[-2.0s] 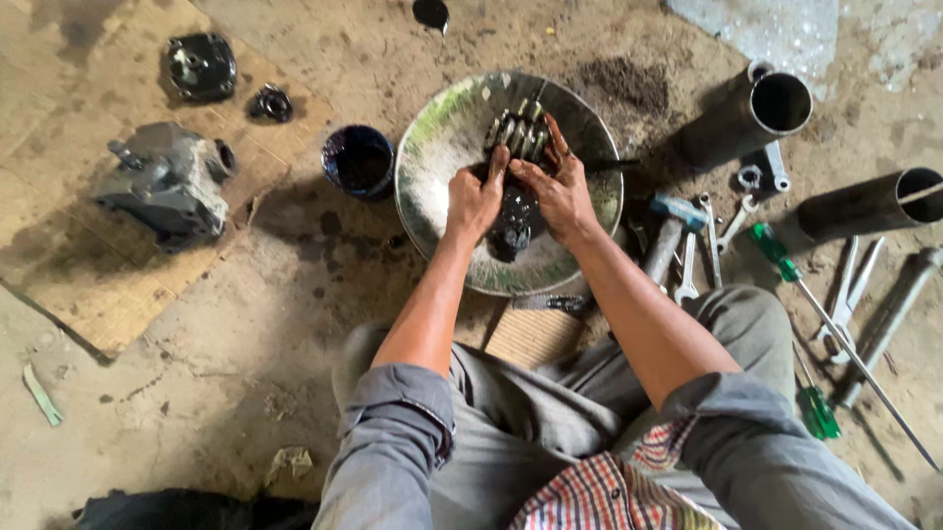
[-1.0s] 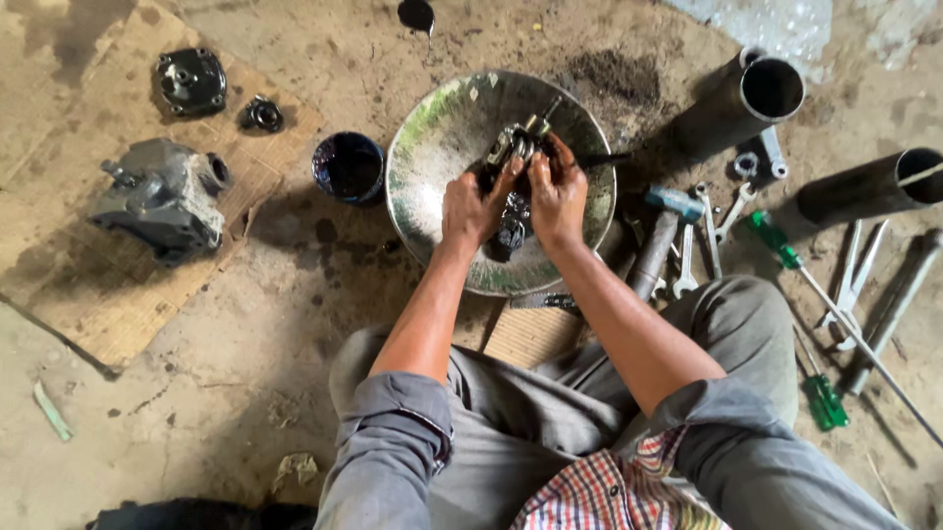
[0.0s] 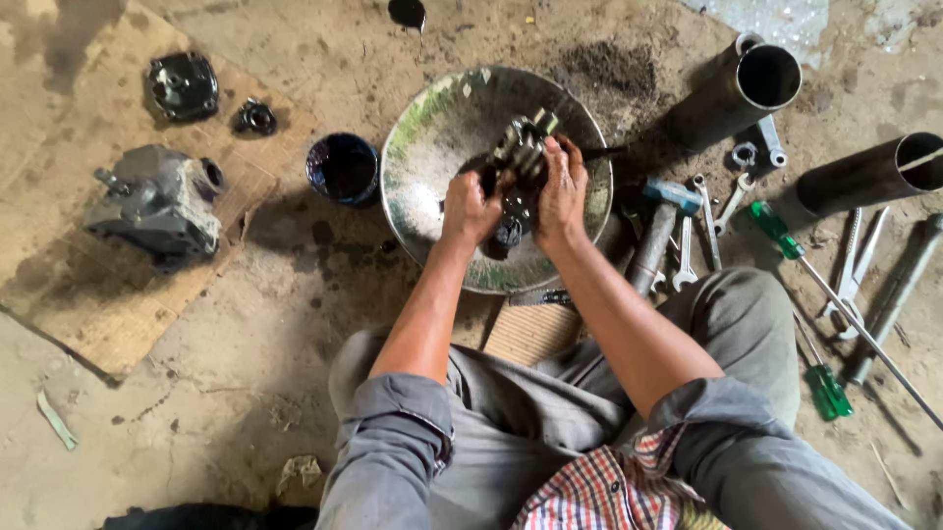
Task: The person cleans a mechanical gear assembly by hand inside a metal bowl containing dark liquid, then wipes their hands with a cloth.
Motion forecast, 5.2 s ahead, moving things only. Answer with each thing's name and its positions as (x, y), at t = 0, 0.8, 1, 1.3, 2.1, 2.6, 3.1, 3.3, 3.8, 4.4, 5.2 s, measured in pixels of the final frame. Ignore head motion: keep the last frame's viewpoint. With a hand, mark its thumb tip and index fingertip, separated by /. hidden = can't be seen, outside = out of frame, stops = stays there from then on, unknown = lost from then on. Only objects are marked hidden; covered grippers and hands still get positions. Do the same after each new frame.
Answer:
metal gear shaft assembly: (519, 150) (519, 155) (513, 146) (501, 138) (475, 139) (449, 120) (456, 130) (463, 141) (488, 156) (496, 184) (511, 176)
left hand: (501, 187)/(493, 193) (505, 177)/(491, 184) (496, 177)/(486, 180) (485, 171)/(485, 180) (467, 166)/(461, 178) (448, 150)/(441, 159) (451, 151)/(468, 158) (444, 149)/(477, 166) (456, 167)/(486, 174) (480, 203)/(494, 201) (489, 175)/(516, 195)
right hand: (558, 140)/(556, 131) (548, 140)/(534, 136) (538, 168)/(538, 128) (583, 133)/(584, 146) (634, 50)/(603, 67) (548, 179)/(543, 152) (564, 151)/(529, 169) (544, 171)/(545, 179) (481, 155)/(484, 128) (524, 185)/(528, 145) (531, 157)/(528, 151)

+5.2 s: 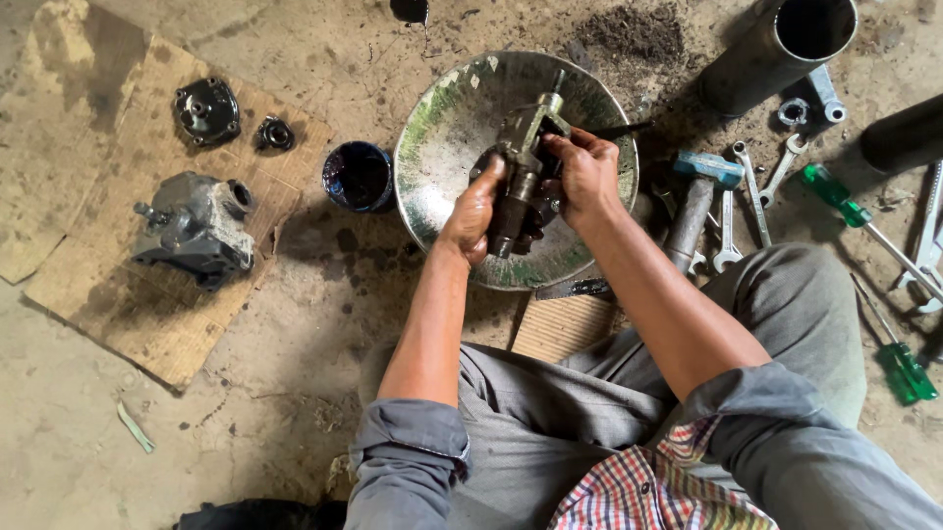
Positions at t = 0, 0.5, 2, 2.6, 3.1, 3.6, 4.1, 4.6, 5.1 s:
metal gear shaft assembly: (526, 159) (511, 163) (509, 152) (509, 149) (535, 148) (544, 148) (529, 152) (521, 174) (480, 144)
left hand: (501, 161)/(533, 179) (529, 194)/(529, 184) (484, 138)/(515, 144) (518, 169)/(507, 172) (525, 174)/(529, 167) (518, 176)/(523, 174) (531, 181)/(520, 161) (539, 213)/(532, 182) (501, 173)/(494, 179)
right hand: (547, 137)/(544, 131) (536, 131)/(544, 115) (485, 93)/(498, 96) (499, 124)/(542, 90) (541, 116)/(574, 86) (541, 124)/(561, 107) (518, 150)/(543, 116) (544, 153)/(559, 107) (580, 135)/(570, 150)

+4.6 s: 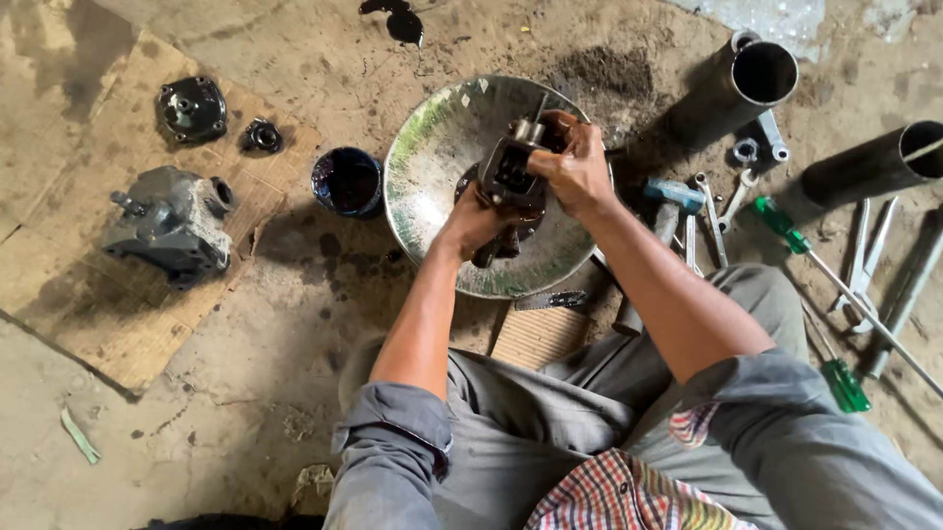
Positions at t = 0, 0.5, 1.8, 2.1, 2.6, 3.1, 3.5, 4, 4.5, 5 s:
metal gear shaft assembly: (510, 180) (472, 151) (457, 140) (457, 141) (496, 157) (528, 154) (532, 160) (531, 162) (526, 163) (515, 161)
left hand: (527, 215)/(519, 189) (491, 178)/(484, 184) (458, 143)/(468, 166) (460, 143)/(468, 167) (494, 180)/(499, 177) (505, 171)/(516, 169) (457, 165)/(451, 162) (509, 186)/(507, 192) (520, 201)/(500, 169) (516, 209)/(508, 195)
right hand: (533, 159)/(545, 120) (559, 151)/(549, 165) (564, 142)/(554, 146) (573, 128)/(530, 149) (485, 100)/(495, 110) (538, 127)/(526, 123) (567, 123)/(546, 126) (553, 133)/(540, 132) (525, 144)/(535, 134) (535, 132)/(522, 121)

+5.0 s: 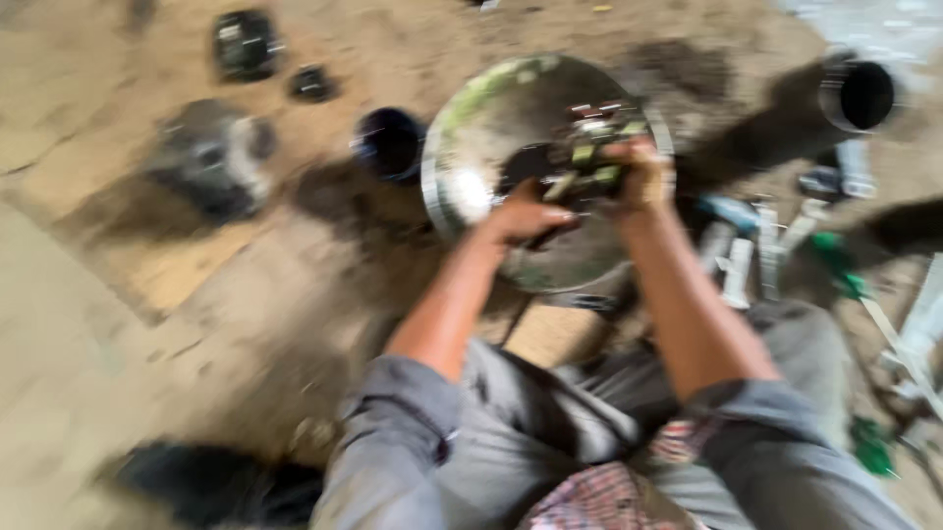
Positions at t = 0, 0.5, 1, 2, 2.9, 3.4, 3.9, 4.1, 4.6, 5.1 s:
metal gear shaft assembly: (586, 165) (302, 58) (33, 234) (124, 198) hidden hidden (193, 237) stops
grey cast gearbox housing: (211, 159) (211, 159) (211, 159) (211, 159) (190, 148) (196, 146) (224, 152) (202, 156) (228, 166) (228, 166)
left hand: (574, 216)/(568, 198) (378, 117)/(367, 125) (116, 239)/(113, 250) (153, 224)/(121, 235) (199, 132)/(150, 137) (227, 144)/(130, 108) (241, 156)/(149, 147) (221, 161)/(127, 152) (371, 141)/(331, 108) (495, 147)/(536, 155)
right hand: (619, 141)/(607, 124) (601, 184)/(605, 164) (611, 213)/(613, 197) (587, 186)/(595, 160) (577, 228)/(577, 202) (592, 191)/(590, 164) (625, 163)/(595, 176) (645, 178)/(639, 178) (658, 172)/(595, 181) (705, 189)/(623, 191)

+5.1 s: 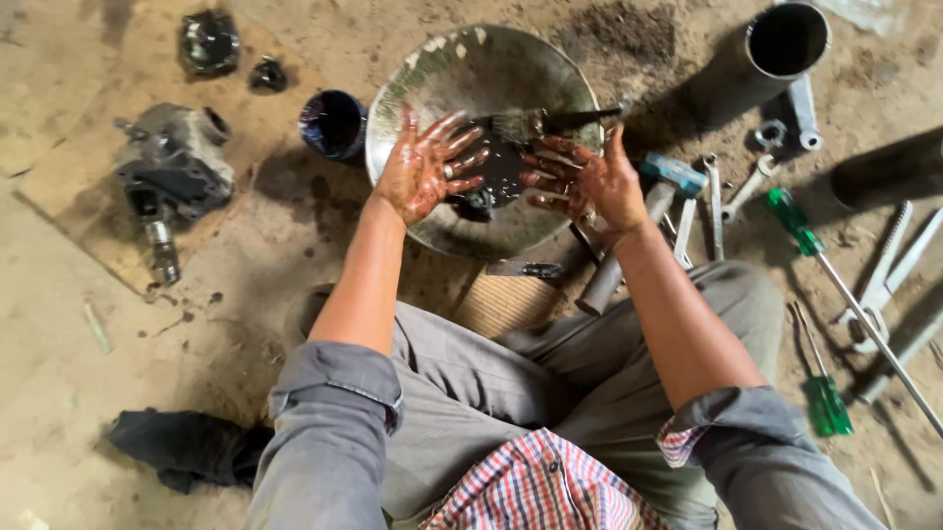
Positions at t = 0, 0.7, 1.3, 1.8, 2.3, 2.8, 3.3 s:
wide metal bowl: (485, 141) (485, 141) (498, 137) (513, 142) outside outside outside
left hand: (403, 110)/(463, 116) (454, 171)/(464, 135) (447, 132)/(428, 113) (400, 112)/(389, 97) (413, 102)/(403, 88) (421, 103)/(410, 87) (412, 109)/(400, 92)
right hand: (619, 133)/(546, 144) (518, 191)/(536, 153) (579, 205)/(615, 206) (577, 219)/(576, 221) (589, 66)/(589, 69) (568, 0)/(562, 17) (745, 91)/(759, 85)

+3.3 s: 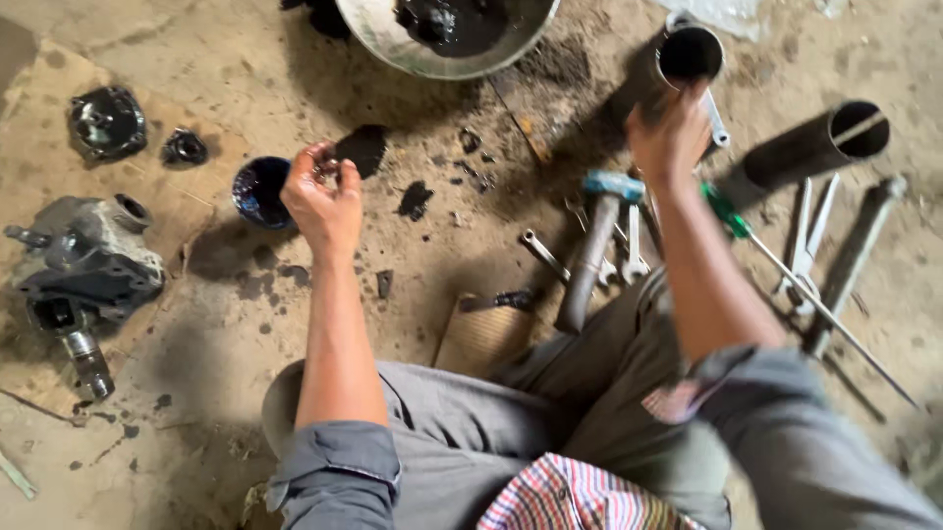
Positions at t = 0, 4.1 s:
right hand: (653, 93)/(664, 86) outside

